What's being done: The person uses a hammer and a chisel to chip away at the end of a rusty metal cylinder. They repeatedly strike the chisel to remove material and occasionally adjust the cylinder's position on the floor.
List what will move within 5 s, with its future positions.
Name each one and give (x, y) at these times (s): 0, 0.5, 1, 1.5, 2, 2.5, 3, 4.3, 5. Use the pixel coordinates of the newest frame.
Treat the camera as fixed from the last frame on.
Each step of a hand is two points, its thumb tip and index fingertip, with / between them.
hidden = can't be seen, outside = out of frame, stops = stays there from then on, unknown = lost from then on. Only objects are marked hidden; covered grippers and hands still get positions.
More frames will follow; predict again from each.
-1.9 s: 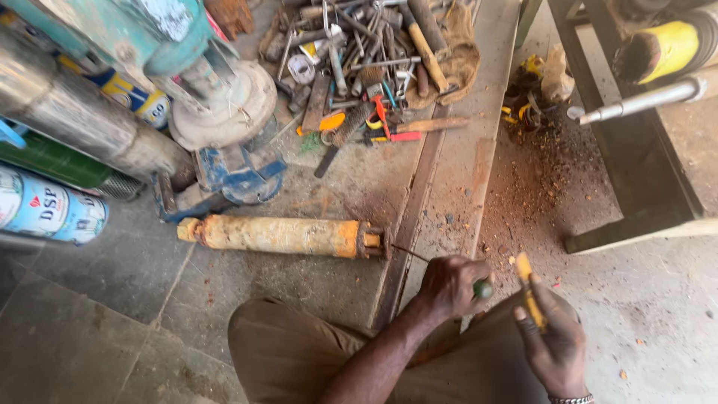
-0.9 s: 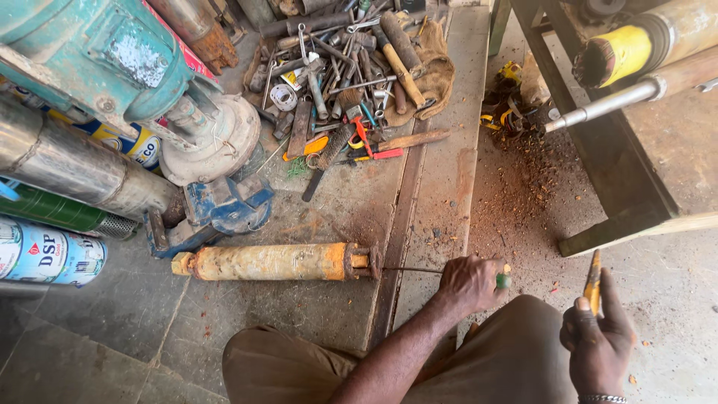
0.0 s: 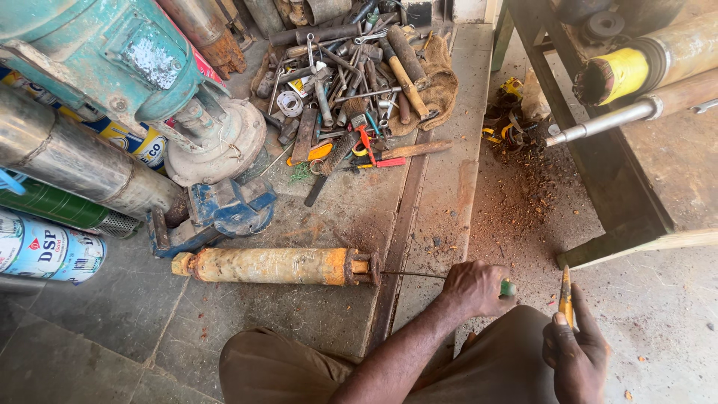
green-handled screwdriver: (448, 278) (445, 277) (447, 276) (455, 281) (455, 276) (456, 278) (455, 277) (460, 290) (466, 278)
flat yellow striking tool: (567, 300) (542, 279) (561, 289) (540, 292) (569, 298) (584, 297) (562, 294) (536, 292) (545, 296)
left hand: (509, 290)/(495, 289) (496, 286)/(490, 286) (495, 288)/(491, 288) (501, 290)/(495, 292) (502, 290)/(496, 286) (506, 289)/(496, 286) (511, 289)/(497, 283) (510, 291)/(503, 291) (522, 284)/(505, 284)
right hand: (558, 318)/(575, 290) (535, 301)/(545, 271) (550, 307)/(572, 275) (528, 306)/(532, 297) (554, 308)/(585, 287) (564, 308)/(596, 289) (548, 308)/(573, 279) (533, 310)/(548, 277) (533, 318)/(547, 281)

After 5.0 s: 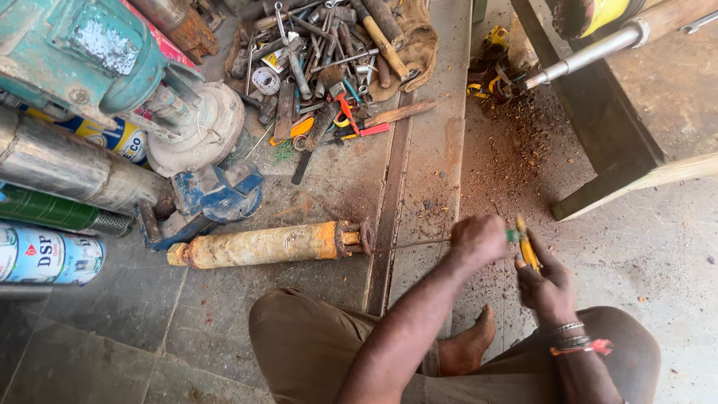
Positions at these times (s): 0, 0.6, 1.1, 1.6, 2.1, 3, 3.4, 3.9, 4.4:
green-handled screwdriver: (451, 239) (445, 244) (442, 242) (440, 240) (434, 244) (429, 238) (426, 241) (422, 240) (414, 246)
flat yellow striking tool: (527, 247) (559, 240) (552, 241) (546, 241) (521, 237) (510, 232) (510, 231) (513, 236) (533, 237)
left hand: (506, 239)/(489, 241) (507, 238)/(488, 244) (498, 238)/(485, 242) (500, 240)/(485, 238) (498, 236)/(485, 234) (498, 231)/(480, 228) (495, 230)/(477, 228) (486, 228)/(471, 230) (469, 238)/(462, 241)
right hand: (517, 269)/(528, 232) (546, 256)/(570, 227) (539, 255)/(562, 227) (533, 255)/(556, 226) (509, 256)/(528, 221) (502, 251)/(517, 218) (502, 249)/(516, 217) (503, 262)/(520, 220) (515, 261)/(543, 224)

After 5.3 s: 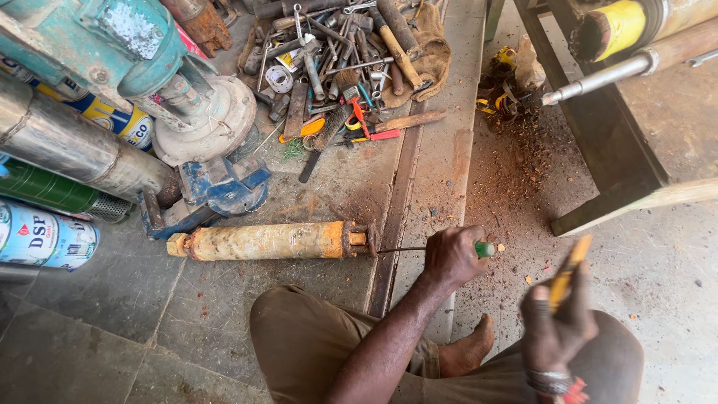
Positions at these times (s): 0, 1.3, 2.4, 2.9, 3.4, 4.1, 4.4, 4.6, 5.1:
green-handled screwdriver: (432, 248) (427, 251) (425, 247) (424, 242) (437, 241) (445, 239) stops
flat yellow striking tool: (568, 274) (525, 271) (506, 258) (489, 259) (544, 257) (584, 248) (573, 244) (569, 244) (561, 243)
left hand: (488, 243)/(476, 249) (478, 244)/(467, 253) (473, 239)/(463, 246) (475, 240)/(466, 244) (495, 241)/(486, 241) (503, 242)/(493, 241) (505, 239)/(494, 235) stops
right hand: (544, 285)/(576, 259) (510, 297)/(530, 264) (494, 280)/(515, 244) (479, 287)/(495, 249) (533, 266)/(556, 233) (566, 260)/(597, 238) (557, 259)/(585, 237) (554, 258)/(583, 236) (549, 257)/(574, 233)

